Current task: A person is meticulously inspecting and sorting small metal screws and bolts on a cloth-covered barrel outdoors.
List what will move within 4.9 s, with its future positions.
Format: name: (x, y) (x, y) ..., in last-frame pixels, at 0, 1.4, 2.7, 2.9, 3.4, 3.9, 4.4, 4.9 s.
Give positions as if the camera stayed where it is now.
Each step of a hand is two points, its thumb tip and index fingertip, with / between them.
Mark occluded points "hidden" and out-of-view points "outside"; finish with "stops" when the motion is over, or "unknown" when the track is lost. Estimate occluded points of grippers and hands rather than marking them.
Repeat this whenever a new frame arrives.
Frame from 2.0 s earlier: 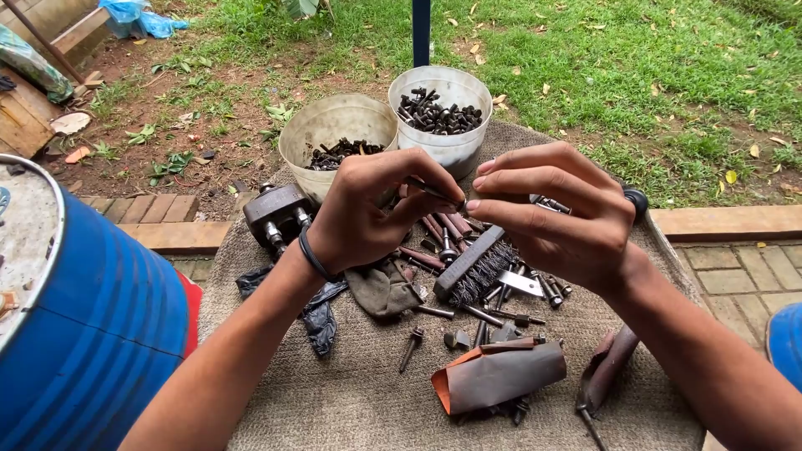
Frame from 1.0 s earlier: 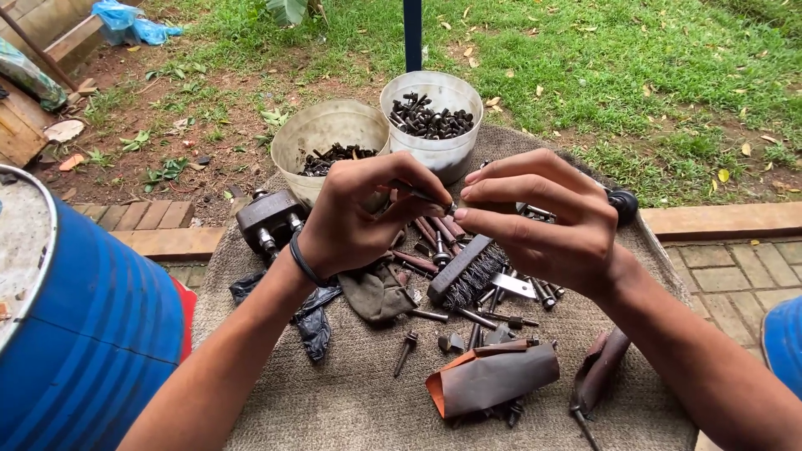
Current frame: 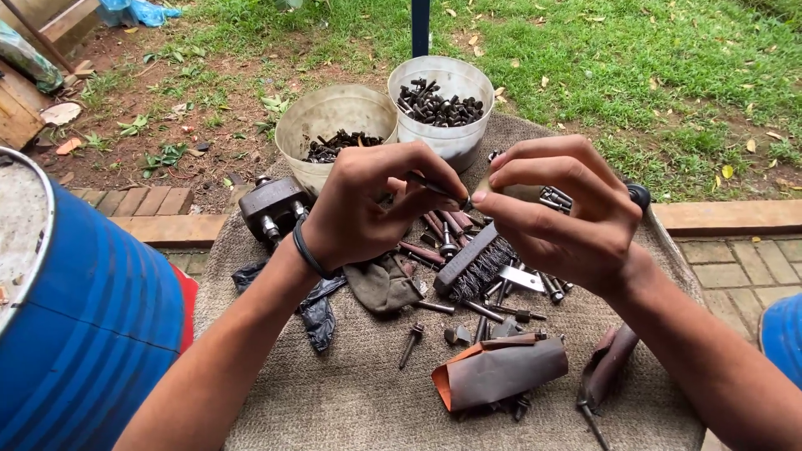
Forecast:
right hand: (488, 193)/(476, 199) (487, 201)/(474, 210) (488, 197)/(478, 207) (488, 200)/(480, 205) (485, 202)/(475, 208) (486, 208)/(470, 217) (477, 211)/(469, 217) (498, 183)/(491, 192)

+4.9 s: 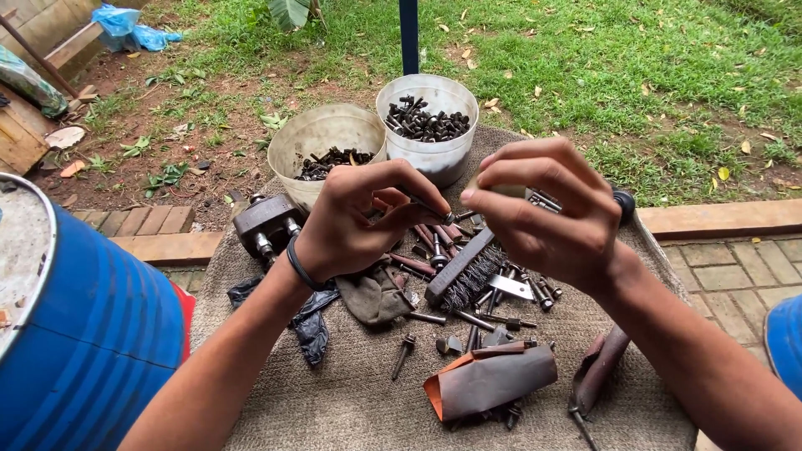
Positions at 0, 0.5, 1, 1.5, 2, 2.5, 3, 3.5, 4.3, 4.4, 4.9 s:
small piece of sandpaper: (500, 192) (496, 197) (491, 203) (487, 213) (486, 213) (491, 209) (493, 206) (500, 201) (493, 213) (495, 208) (490, 218)
right hand: (476, 194)/(470, 203) (476, 200)/(468, 209) (465, 212)/(458, 216) (467, 227)/(456, 227) (465, 226)/(454, 226) (467, 219)/(457, 221) (468, 211)/(459, 218) (474, 208)/(463, 213) (468, 224)/(458, 229) (470, 215)/(459, 222) (470, 232)/(456, 232)

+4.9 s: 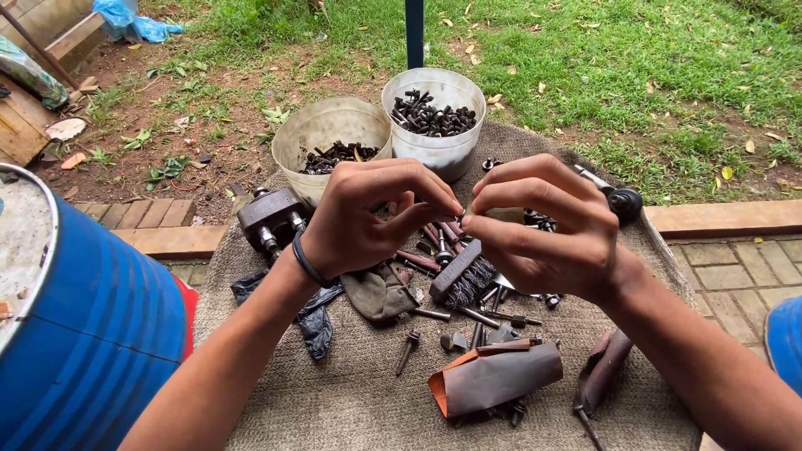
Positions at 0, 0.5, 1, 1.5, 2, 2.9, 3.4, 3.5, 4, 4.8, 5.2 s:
dark metal bolt: (444, 213) (444, 211) (442, 206) (443, 209) (444, 210) (444, 205) (433, 190) (432, 189) (432, 189) (435, 190) (442, 190)
small piece of sandpaper: (499, 214) (503, 207) (501, 208) (500, 208) (499, 209) (515, 190) hidden hidden hidden hidden (502, 193)
left hand: (454, 212)/(457, 213) (454, 211)/(457, 215) (451, 206)/(459, 204) (449, 206)/(456, 208) (452, 207)/(456, 208) (448, 202)/(451, 203) (444, 197)/(450, 188) (445, 198)/(451, 185) (445, 199)/(449, 188) (451, 199)/(449, 187) (455, 196)/(447, 185)
right hand: (478, 228)/(464, 228) (479, 214)/(469, 220) (478, 219)/(467, 220) (473, 218)/(465, 220) (471, 217)/(464, 223) (485, 196)/(477, 205) (478, 197)/(473, 202) (477, 197)/(472, 206) (479, 193)/(474, 204) (481, 189)/(474, 196) (475, 198)/(468, 203)

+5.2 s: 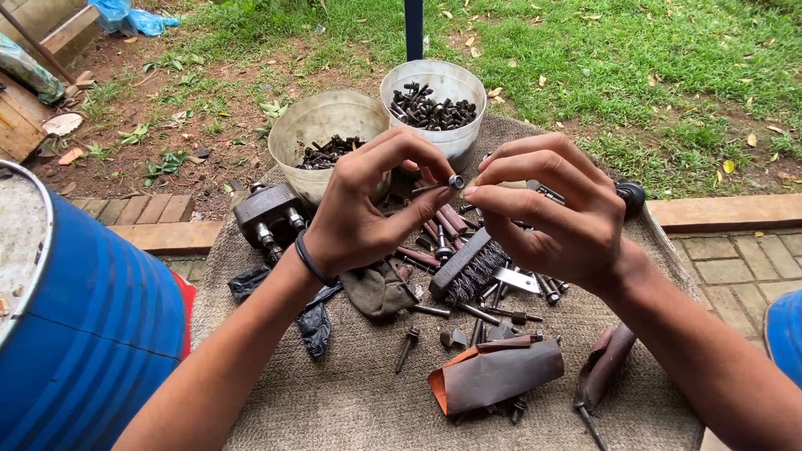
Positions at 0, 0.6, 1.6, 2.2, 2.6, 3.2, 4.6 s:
left hand: (455, 191)/(447, 179) (460, 205)/(449, 185) stops
right hand: (476, 192)/(468, 198) (478, 198)/(465, 200) (479, 202)/(462, 202) (484, 199)/(466, 200) (480, 208)/(462, 205) (486, 196)/(469, 200) (479, 202)/(463, 203)

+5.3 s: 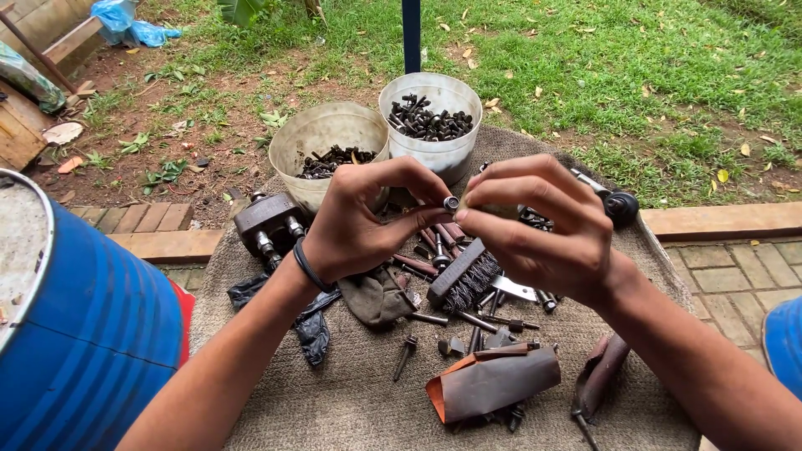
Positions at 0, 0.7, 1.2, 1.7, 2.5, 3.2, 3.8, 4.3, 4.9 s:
small piece of sandpaper: (491, 209) (491, 210) (491, 214) (494, 203) (497, 202) (495, 205) (494, 209) (497, 202) (500, 194)
right hand: (474, 218)/(460, 219) (467, 217)/(459, 220) (464, 223)/(455, 226) (479, 214)/(459, 213) (477, 211)/(462, 213) (471, 213)/(459, 217) (475, 217)/(458, 219) (481, 202)/(463, 211) (479, 197)/(470, 208)

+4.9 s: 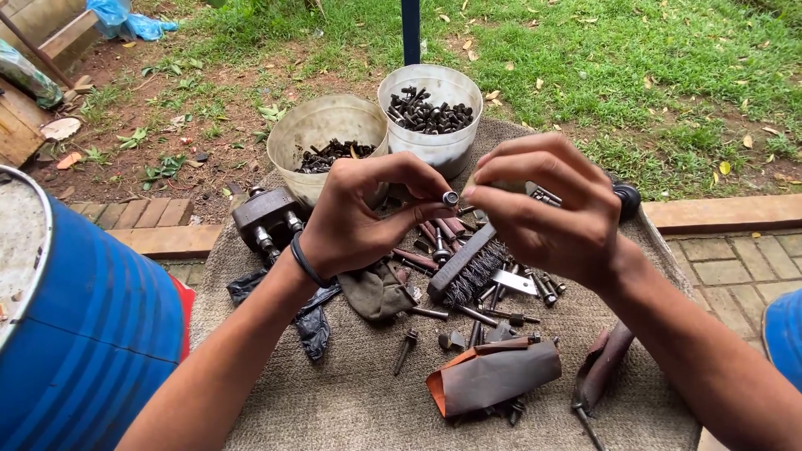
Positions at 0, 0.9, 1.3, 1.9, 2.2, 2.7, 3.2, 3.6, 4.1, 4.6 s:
small piece of sandpaper: (500, 187) (495, 201) (493, 209) (494, 210) (493, 210) (501, 191) (496, 199) (506, 191) (502, 196) (499, 198)
right hand: (479, 190)/(469, 201) (474, 207)/(458, 211) (468, 217)/(455, 221) (467, 216)/(458, 221) (470, 216)/(457, 220) (482, 197)/(465, 201) (474, 211)/(460, 212) (483, 197)/(468, 202) (479, 203)/(465, 206) (479, 202)/(461, 209)

